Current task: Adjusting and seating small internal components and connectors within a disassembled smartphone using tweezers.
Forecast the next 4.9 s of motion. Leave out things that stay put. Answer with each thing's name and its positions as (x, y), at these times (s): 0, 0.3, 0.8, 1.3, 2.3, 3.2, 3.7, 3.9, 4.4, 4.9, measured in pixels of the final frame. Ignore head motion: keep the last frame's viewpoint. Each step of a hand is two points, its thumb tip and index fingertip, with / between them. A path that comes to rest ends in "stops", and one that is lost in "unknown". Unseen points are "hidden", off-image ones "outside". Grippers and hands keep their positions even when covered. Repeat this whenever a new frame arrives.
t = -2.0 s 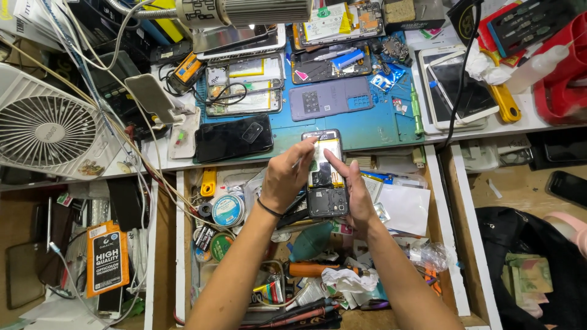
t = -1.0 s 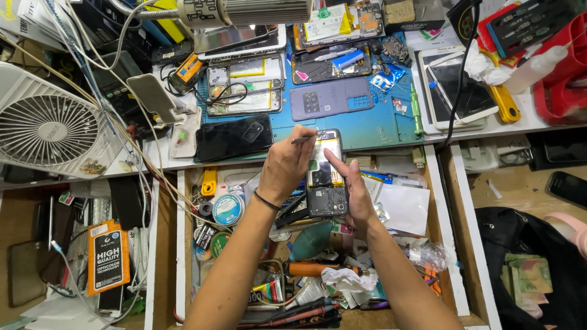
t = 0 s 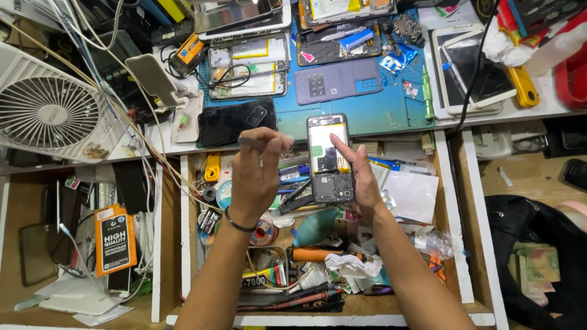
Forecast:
metal tweezers: (259, 144) (268, 189) (256, 181) (256, 181) hidden hidden hidden hidden hidden hidden
black precision screwdriver: hidden hidden hidden (289, 186) (312, 101) (324, 103) (322, 97) (326, 99) (324, 97) (317, 92)
left hand: (279, 140)/(282, 139) (268, 195)/(273, 185) (305, 193)/(298, 187) (282, 194)/(279, 186) (317, 105)/(317, 87) (328, 105)/(332, 88) (336, 93)/(323, 90) (328, 103)/(335, 86) (331, 101)/(334, 78) (326, 94)/(327, 74)

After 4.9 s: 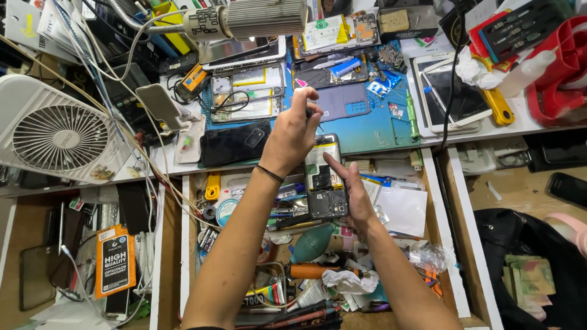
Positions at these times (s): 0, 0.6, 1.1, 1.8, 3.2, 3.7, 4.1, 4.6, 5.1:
black precision screwdriver: (309, 115) (307, 141) (300, 127) (304, 124) (307, 120) stops
left hand: (317, 116)/(317, 98) (319, 150)/(316, 131) (308, 124)/(306, 112) (311, 126)/(311, 113) (313, 123)/(308, 112) (319, 123)/(315, 108) (316, 125)/(316, 109) (313, 122)/(314, 108) (312, 123)/(312, 112)
right hand: (357, 163)/(327, 153) (338, 166)/(326, 182) (328, 170)/(325, 181) (328, 169)/(324, 180) (325, 162)/(319, 175) (330, 164)/(327, 175) (329, 161)/(328, 181) (331, 163)/(329, 177) (330, 163)/(329, 176)

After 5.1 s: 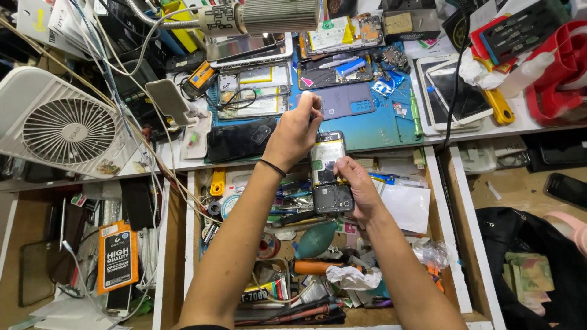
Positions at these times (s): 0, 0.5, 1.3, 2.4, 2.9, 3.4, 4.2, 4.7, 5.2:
metal tweezers: hidden hidden hidden hidden hidden hidden hidden (253, 168) (291, 163)
black precision screwdriver: (314, 116) (316, 118) (331, 158) (335, 95) (397, 123) (384, 125) stops
left hand: (318, 120)/(319, 108) (319, 120)/(319, 111) (337, 168)/(330, 160) (323, 113)/(335, 81) (387, 125)/(401, 122) (329, 118)/(350, 94) (278, 197)/(279, 201) (265, 176)/(266, 169) (293, 162)/(290, 158)
right hand: (336, 159)/(335, 172) (338, 157)/(334, 174) (339, 163)/(328, 162) (354, 155)/(326, 153) (360, 155)/(333, 158) (359, 155)/(329, 155) (361, 155)/(330, 154) (361, 155)/(330, 155) (345, 162)/(330, 157)

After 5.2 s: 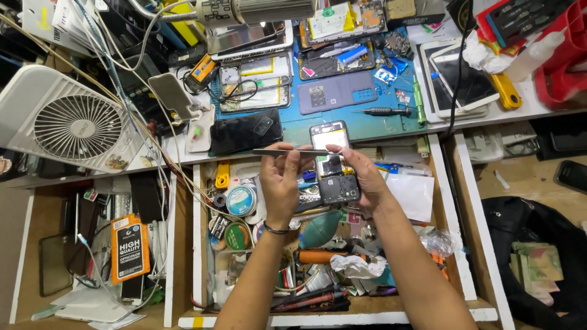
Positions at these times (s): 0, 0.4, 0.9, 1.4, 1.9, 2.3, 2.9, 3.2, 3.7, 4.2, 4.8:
metal tweezers: (292, 152) (298, 158) (276, 144) (299, 120) (299, 119) (290, 109) (303, 120) (303, 119) (301, 121) (301, 121) (298, 117)
left hand: (294, 151)/(291, 148) (303, 158)/(297, 152) (293, 143)/(288, 139) (310, 124)/(309, 120) (308, 123)/(307, 120) (303, 117)/(302, 113) (310, 127)/(309, 123) stops

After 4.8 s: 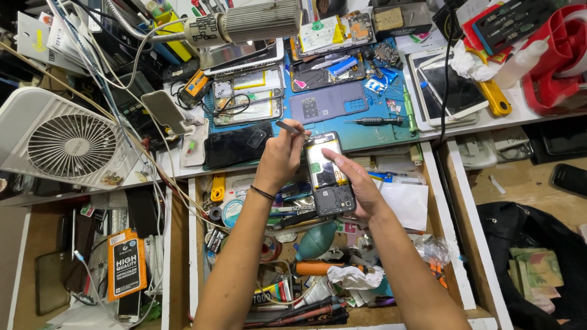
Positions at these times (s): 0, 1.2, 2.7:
metal tweezers: (290, 129) (292, 137) (273, 144)
left hand: (303, 136)/(302, 132) (304, 140)/(302, 137) (288, 145)/(285, 142)

